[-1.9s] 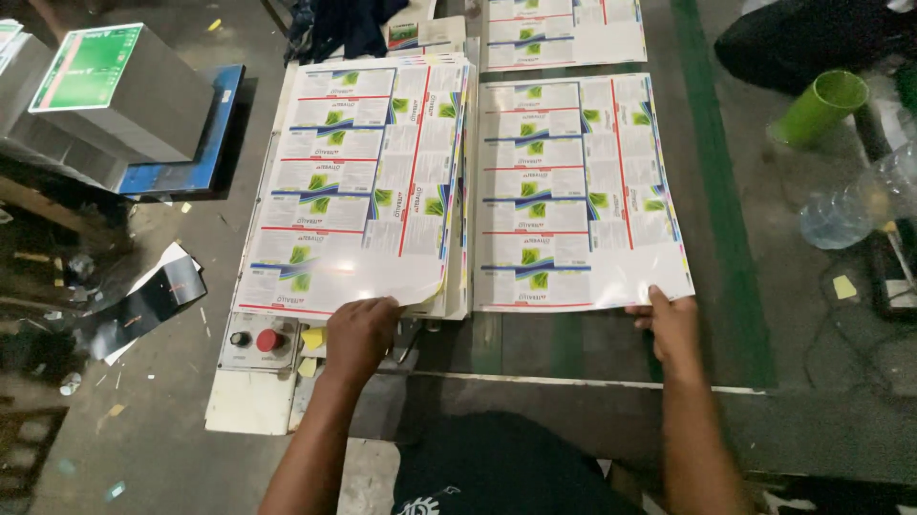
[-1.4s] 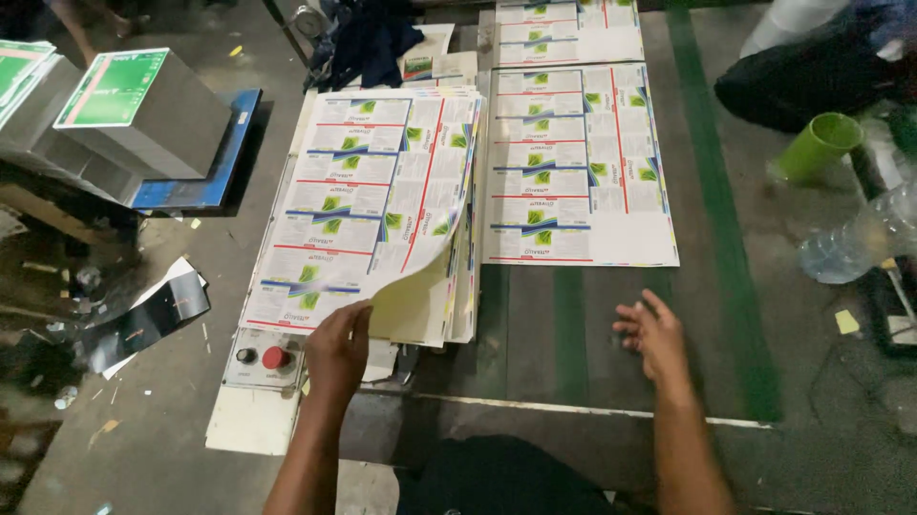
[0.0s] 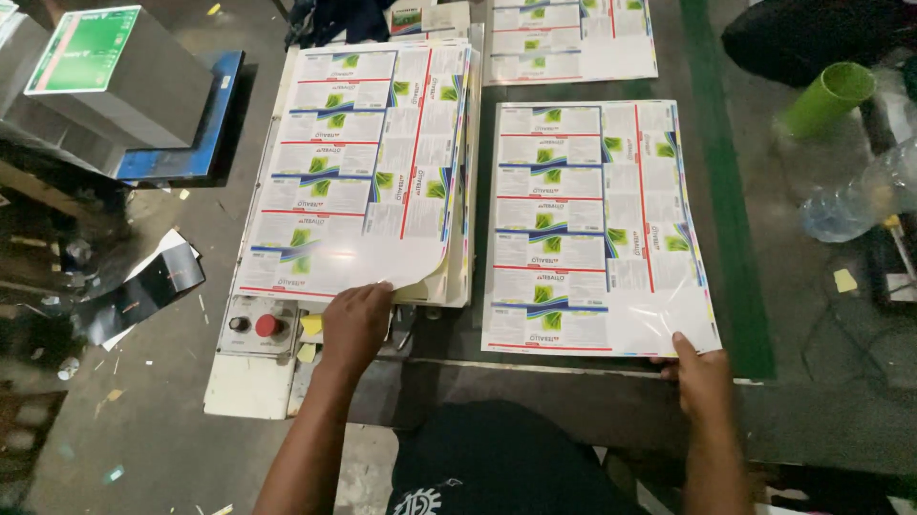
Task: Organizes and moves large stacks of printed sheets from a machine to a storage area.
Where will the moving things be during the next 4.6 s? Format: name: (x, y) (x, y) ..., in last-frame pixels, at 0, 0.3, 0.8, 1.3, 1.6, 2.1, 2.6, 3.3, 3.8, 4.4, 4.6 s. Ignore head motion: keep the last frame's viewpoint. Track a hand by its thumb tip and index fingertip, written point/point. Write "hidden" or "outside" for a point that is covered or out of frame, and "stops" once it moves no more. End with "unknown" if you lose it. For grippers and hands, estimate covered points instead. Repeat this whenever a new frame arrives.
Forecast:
printed label sheet: (595, 226) (582, 187) outside outside outside outside outside outside hidden hidden hidden
printed label sheet: (358, 172) (359, 173) (355, 189) (434, 240) (513, 225) (605, 233) (578, 168) outside stops
printed label sheet: hidden hidden hidden hidden (334, 175) (353, 180) (360, 184) (407, 212) (485, 233) (594, 221) (587, 210)
printed label sheet: hidden hidden hidden hidden hidden hidden hidden hidden (314, 183) (353, 174) (355, 178)
left hand: (387, 298)/(388, 289) (388, 300)/(391, 290) (398, 310)/(395, 296) (494, 343)/(493, 320) (408, 299)/(397, 275) (370, 304)/(374, 285) (383, 314)/(385, 303) (470, 331)/(470, 313) (442, 315)/(438, 293) (369, 306)/(377, 286) (368, 299)/(370, 291)
right hand: (676, 336)/(676, 330) (652, 281)/(648, 275) (629, 265)/(636, 252) (532, 319)/(524, 314) (624, 303)/(619, 302) (683, 329)/(680, 324) (642, 258)/(637, 251) (540, 319)/(530, 306) (592, 304)/(584, 307) (664, 321)/(656, 322) (646, 313)/(639, 312)

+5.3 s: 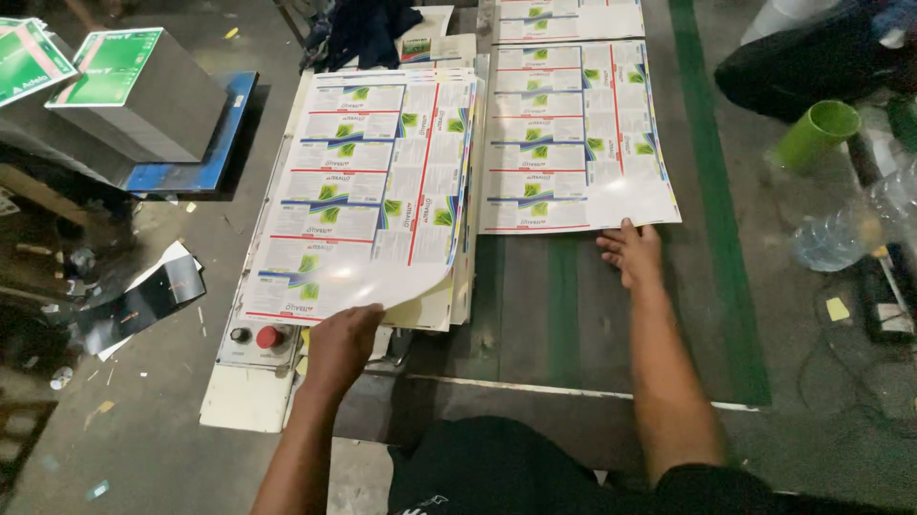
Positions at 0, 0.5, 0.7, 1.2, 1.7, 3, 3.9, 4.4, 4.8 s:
printed label sheet: (573, 136) (592, 100) (592, 100) (592, 100) (592, 100) hidden hidden hidden hidden
printed label sheet: (372, 197) (421, 238) (436, 254) (583, 249) (608, 241) (534, 48) stops
printed label sheet: hidden hidden hidden (369, 199) (376, 201) (380, 205) (544, 203) (612, 166) (626, 83)
left hand: (377, 320)/(382, 313) (482, 353)/(485, 333) (490, 370)/(494, 351) (415, 334)/(395, 291) (395, 316)/(391, 311) (415, 302)/(417, 286) (455, 326)/(450, 305) (463, 351)/(443, 280) (457, 339)/(461, 276)
right hand: (624, 223)/(626, 219) (503, 341)/(491, 331) (526, 334)/(516, 329) (657, 342)/(650, 339) (668, 336)/(663, 328) (556, 313)/(546, 300) (620, 319)/(618, 314) (681, 261)/(678, 255) (688, 187)/(684, 183)

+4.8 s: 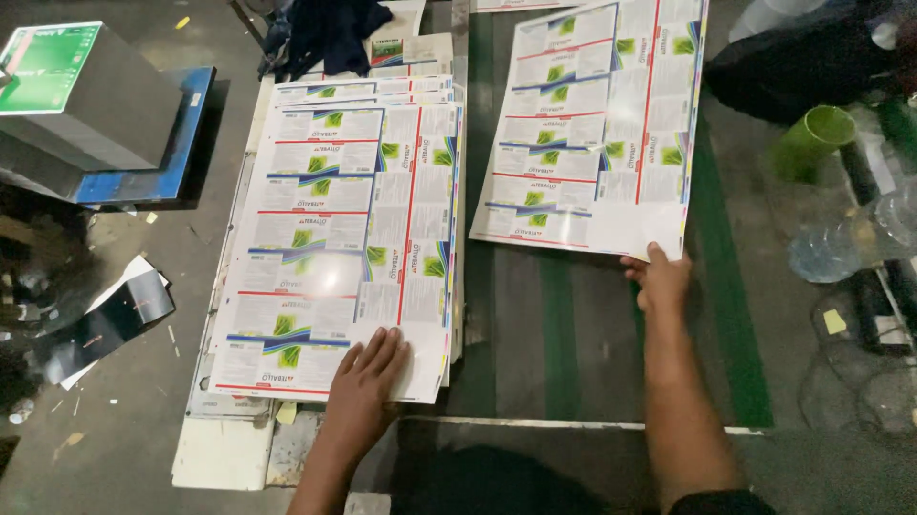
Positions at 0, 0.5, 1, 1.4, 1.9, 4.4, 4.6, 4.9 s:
printed label sheet: (595, 129) (601, 88) (591, 67) (611, 77) (603, 85) (645, 30) stops
left hand: (396, 406)/(403, 340) (402, 391)/(414, 330) (218, 316)/(214, 316) (230, 310)/(193, 304) (222, 309)/(195, 314) unknown
right hand: (652, 244)/(648, 237) (672, 174)/(670, 168) (651, 145)/(648, 141) (667, 160)/(666, 158) (661, 160)/(659, 159) (647, 113)/(657, 111) (636, 155)/(656, 142) (575, 297)/(590, 279)

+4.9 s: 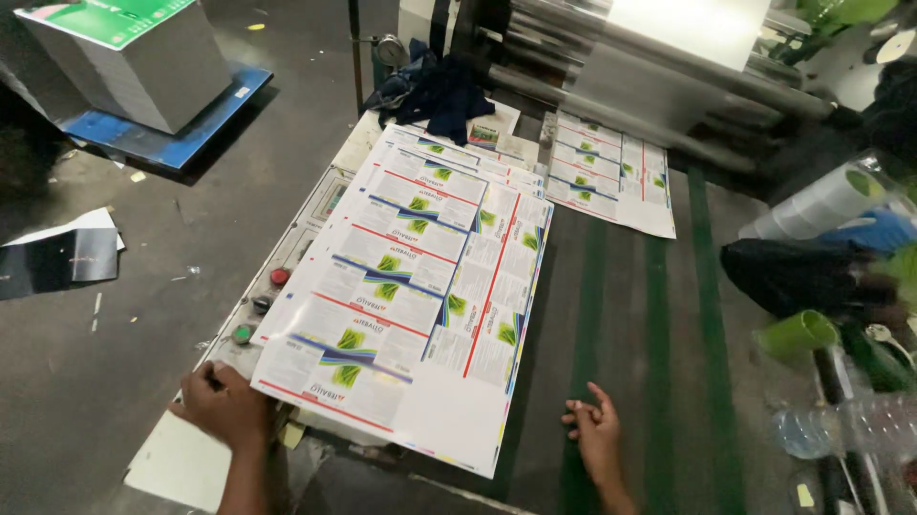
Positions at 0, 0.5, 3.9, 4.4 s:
stack of printed label sheets: (415, 286) (415, 286) (415, 286) (438, 219)
black control knob: (212, 375) (215, 382) (253, 258) (253, 258)
left hand: (218, 366)/(217, 371) (213, 381)/(191, 379) (241, 65)/(254, 69) (331, 59)/(348, 53)
right hand: (580, 399)/(591, 382) (596, 437)/(596, 424) (296, 264)/(313, 266) (302, 262)/(314, 293)

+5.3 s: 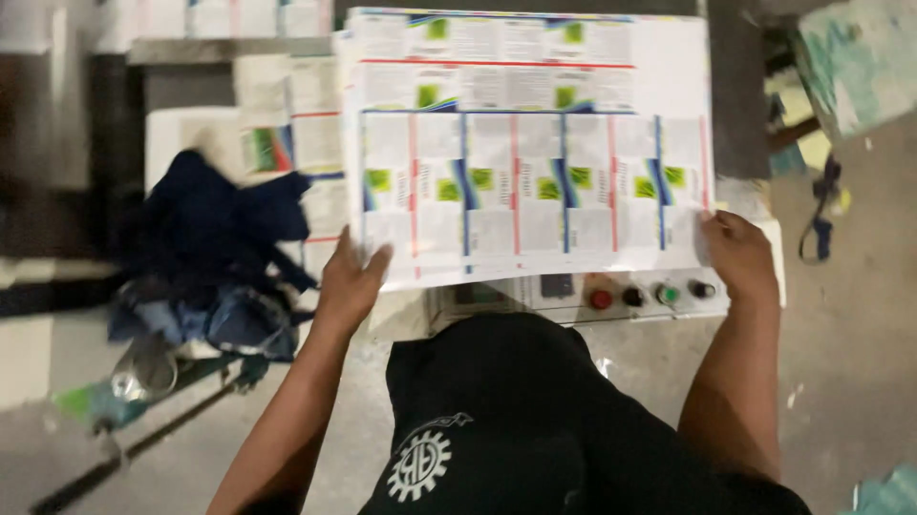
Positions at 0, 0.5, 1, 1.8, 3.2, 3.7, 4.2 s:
stack of printed label sheets: (527, 147) (530, 150) (514, 126) (413, 126) (484, 182) (479, 175) (520, 182)
left hand: (385, 249)/(351, 225) (398, 247)/(382, 222) (352, 232)/(315, 219) (262, 137)/(308, 155) (424, 249)/(341, 194) (383, 268)/(292, 230) (320, 139)/(355, 161)
right hand: (707, 219)/(723, 215) (711, 210)/(726, 230) (605, 144)/(593, 144) (503, 33)/(471, 32) unknown

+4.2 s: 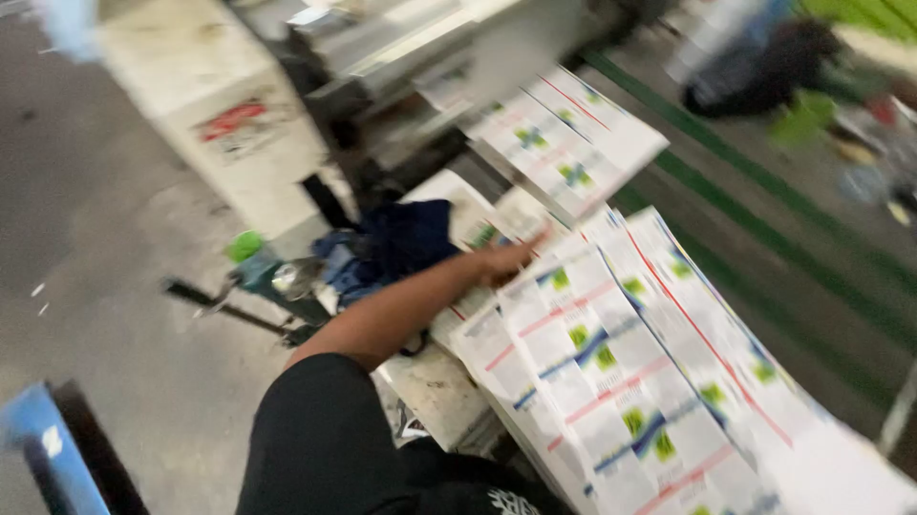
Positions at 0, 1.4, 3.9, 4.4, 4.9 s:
stack of printed label sheets: (652, 386) (638, 429) (762, 348) (736, 361) (711, 393)
left hand: (545, 236)/(547, 268) (609, 322)/(606, 246) (544, 269)/(549, 245) (506, 279)/(519, 235) (495, 283)/(502, 260)

